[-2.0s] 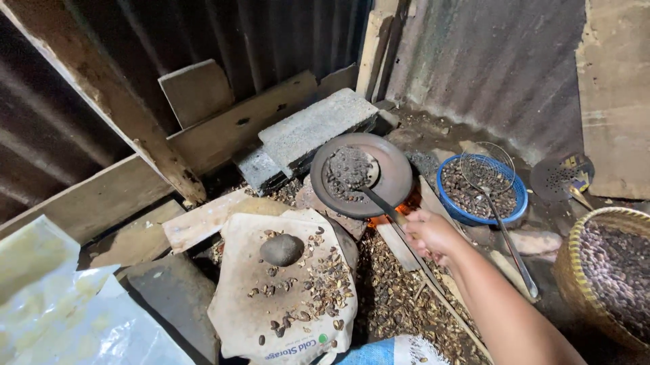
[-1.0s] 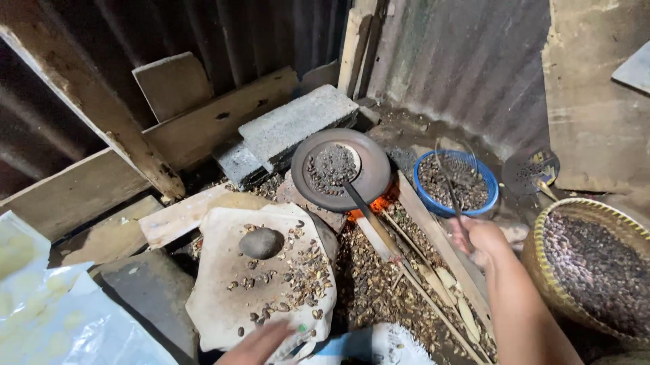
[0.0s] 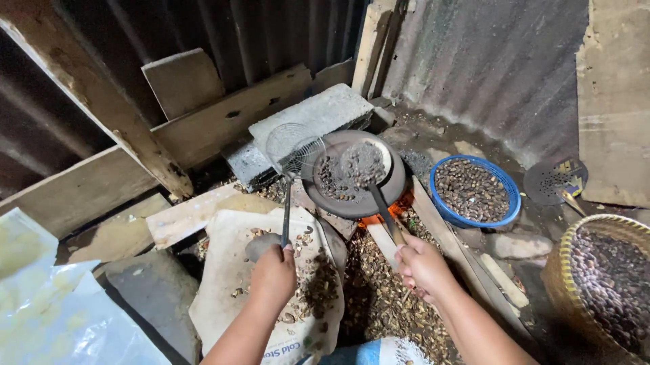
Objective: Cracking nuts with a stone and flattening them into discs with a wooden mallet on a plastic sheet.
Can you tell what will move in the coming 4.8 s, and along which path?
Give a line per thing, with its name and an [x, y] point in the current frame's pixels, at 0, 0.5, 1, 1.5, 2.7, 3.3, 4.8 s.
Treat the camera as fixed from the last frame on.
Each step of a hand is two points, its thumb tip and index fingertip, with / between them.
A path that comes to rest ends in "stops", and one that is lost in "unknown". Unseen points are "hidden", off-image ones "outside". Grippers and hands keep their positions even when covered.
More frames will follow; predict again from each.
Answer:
perforated metal ladle with wooden handle: [377, 195] [371, 190] [396, 187] [361, 202] [358, 190] [360, 201] [470, 165]
wire mesh strainer with long handle: [288, 187] [330, 209] [324, 189] [325, 164] [313, 163] [310, 167] [330, 213]
batch of dark roasted nuts: [350, 169] [341, 178] [337, 162] [340, 135] [329, 132] [326, 140] [342, 183]
left hand: [288, 248]/[286, 260] [318, 251]/[327, 265] [310, 241]/[312, 253] [302, 211]/[311, 225] [288, 209]/[299, 224] [286, 214]/[295, 227] [309, 262]/[315, 269]
right hand: [400, 247]/[390, 244] [398, 263]/[397, 228] [437, 228]/[434, 217] [401, 224]/[396, 221] [404, 227]/[402, 218] [408, 231]/[404, 223] [465, 255]/[475, 241]

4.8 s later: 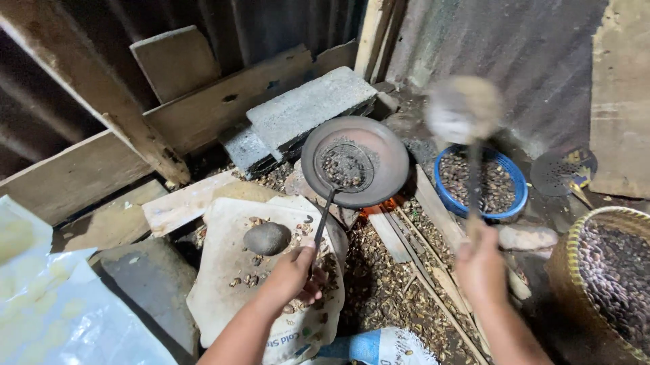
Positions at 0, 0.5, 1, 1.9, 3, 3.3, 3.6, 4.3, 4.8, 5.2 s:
perforated metal ladle with wooden handle: [474, 152] [494, 190] stops
wire mesh strainer with long handle: [330, 199] [336, 193] [364, 188] [364, 184] [374, 191] stops
round grey stone: [266, 238] [266, 238] [266, 238] [266, 238] [266, 238] [266, 238] [266, 238] [266, 238] [268, 236] [285, 252]
handful of nuts with pale kernels: hidden hidden hidden hidden hidden hidden [342, 158] [220, 286] [260, 280] [264, 264]
left hand: [308, 248]/[314, 254] [300, 314]/[297, 305] [253, 284]/[249, 278] [254, 277]/[253, 269] [237, 280]/[242, 274] [232, 278]/[247, 284] [247, 260]/[262, 268] [214, 290]/[229, 289] [264, 283]/[267, 276] [269, 272]/[265, 270]
right hand: [466, 243]/[478, 229] [336, 234]/[331, 232] [396, 241]/[390, 225] [400, 236]/[395, 218] [396, 201]/[398, 205] [340, 166]/[356, 154] [342, 164]/[345, 160] [245, 289]/[234, 281] [270, 251]/[257, 233] [284, 262]/[284, 240]

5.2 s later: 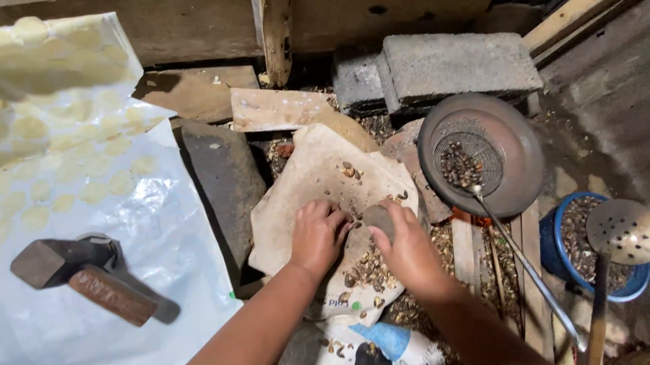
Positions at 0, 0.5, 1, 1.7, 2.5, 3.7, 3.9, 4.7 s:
round grey stone: [379, 220] [380, 220] [356, 225] [349, 222] [339, 226] [335, 215] [339, 215] [331, 244]
handful of nuts with pale kernels: [353, 221] [343, 224] hidden hidden hidden [329, 240] [329, 240] hidden
left hand: [349, 228]/[346, 224] [338, 226]/[333, 221] [335, 229]/[334, 217] [324, 232]/[324, 216] [320, 235]/[320, 222] [300, 233]/[305, 214] [312, 215]/[306, 193] [313, 215]/[311, 207]
right hand: [373, 230]/[380, 206] [375, 228]/[378, 204] [352, 235]/[351, 213] [342, 235]/[341, 210] [337, 235]/[336, 213] [335, 220]/[342, 197] [331, 227]/[335, 201] [330, 260]/[323, 235]

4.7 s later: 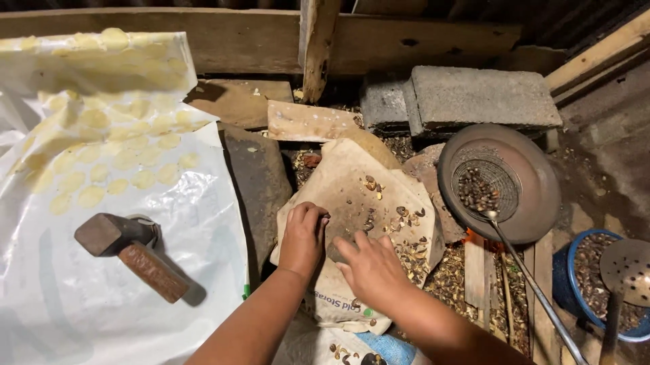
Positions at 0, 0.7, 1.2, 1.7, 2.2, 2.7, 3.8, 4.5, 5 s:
round grey stone: [343, 248] [351, 214] [351, 194] [335, 188] stops
handful of nuts with pale kernels: hidden hidden [331, 233] [358, 238] [371, 251] [348, 250] [330, 254] [345, 264] outside
left hand: [327, 219]/[325, 212] [333, 230]/[328, 218] [333, 237]/[327, 223] [339, 237]/[332, 233] [351, 238]/[359, 230] [338, 224]/[354, 230] [331, 227]/[333, 241] [343, 239]/[354, 243] outside
right hand: [342, 264]/[336, 239] [347, 227]/[349, 202] [353, 214]/[339, 191] [380, 211]/[383, 207] [374, 257]/[373, 247] [380, 245]/[376, 235] [406, 232]/[399, 234] [383, 255]/[376, 236] [150, 259]/[169, 222]

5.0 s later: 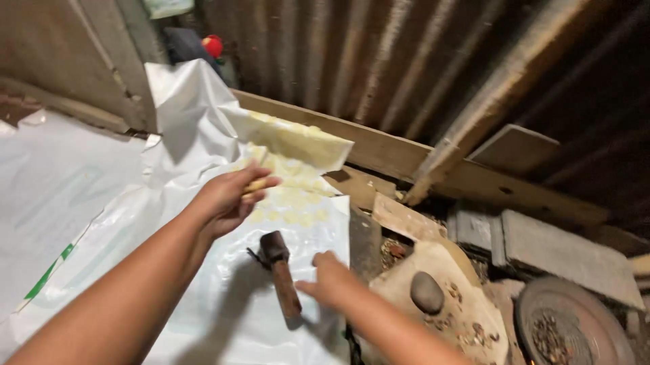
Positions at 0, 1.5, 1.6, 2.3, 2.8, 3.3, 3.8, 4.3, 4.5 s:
mallet with wooden handle: [279, 266] [348, 206] [364, 202] [338, 218] [348, 222] [330, 222] [339, 191] [317, 231] [327, 213]
handful of nuts with pale kernels: [255, 187] [310, 230] [317, 223] [283, 232] hidden hidden hidden hidden hidden
left hand: [254, 169]/[269, 178] [317, 235]/[313, 231] [319, 231]/[317, 229] [288, 240]/[288, 236] [298, 233]/[298, 233] [292, 256]/[293, 251] [321, 263]/[323, 258] [270, 232]/[271, 227] [272, 235]/[275, 231]
right hand: [300, 287]/[316, 264] [340, 219]/[355, 229] [345, 219]/[354, 219] [334, 237]/[346, 242] [331, 238]/[340, 238] [321, 238]/[338, 233] [334, 208]/[344, 219] [312, 242]/[332, 241] [321, 227]/[339, 233]

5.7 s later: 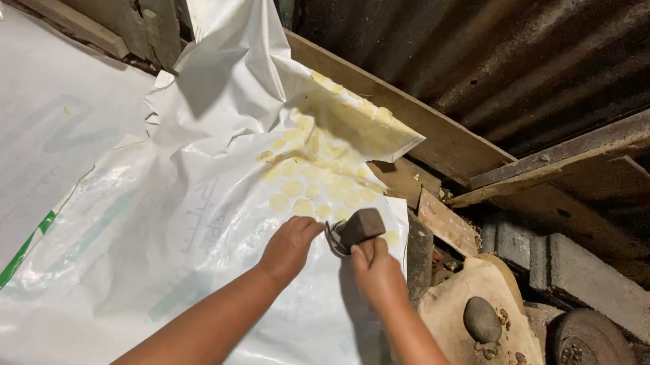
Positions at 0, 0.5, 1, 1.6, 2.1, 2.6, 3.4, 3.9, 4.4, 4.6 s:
mallet with wooden handle: [361, 231] [344, 236] [345, 214] [347, 215] [338, 216] [327, 220] [365, 276] [351, 284] hidden hidden
left hand: [313, 238]/[321, 225] [302, 243]/[303, 223] [286, 257]/[292, 247] [291, 225]/[298, 194] [269, 220]/[271, 206] [269, 221]/[270, 193] [272, 223]/[260, 191] unknown
right hand: [358, 253]/[370, 255] [341, 251]/[357, 247] [343, 239]/[357, 243] [335, 242]/[351, 245] [328, 237]/[346, 234] [322, 243]/[339, 236] [355, 304]/[374, 290] outside outside outside

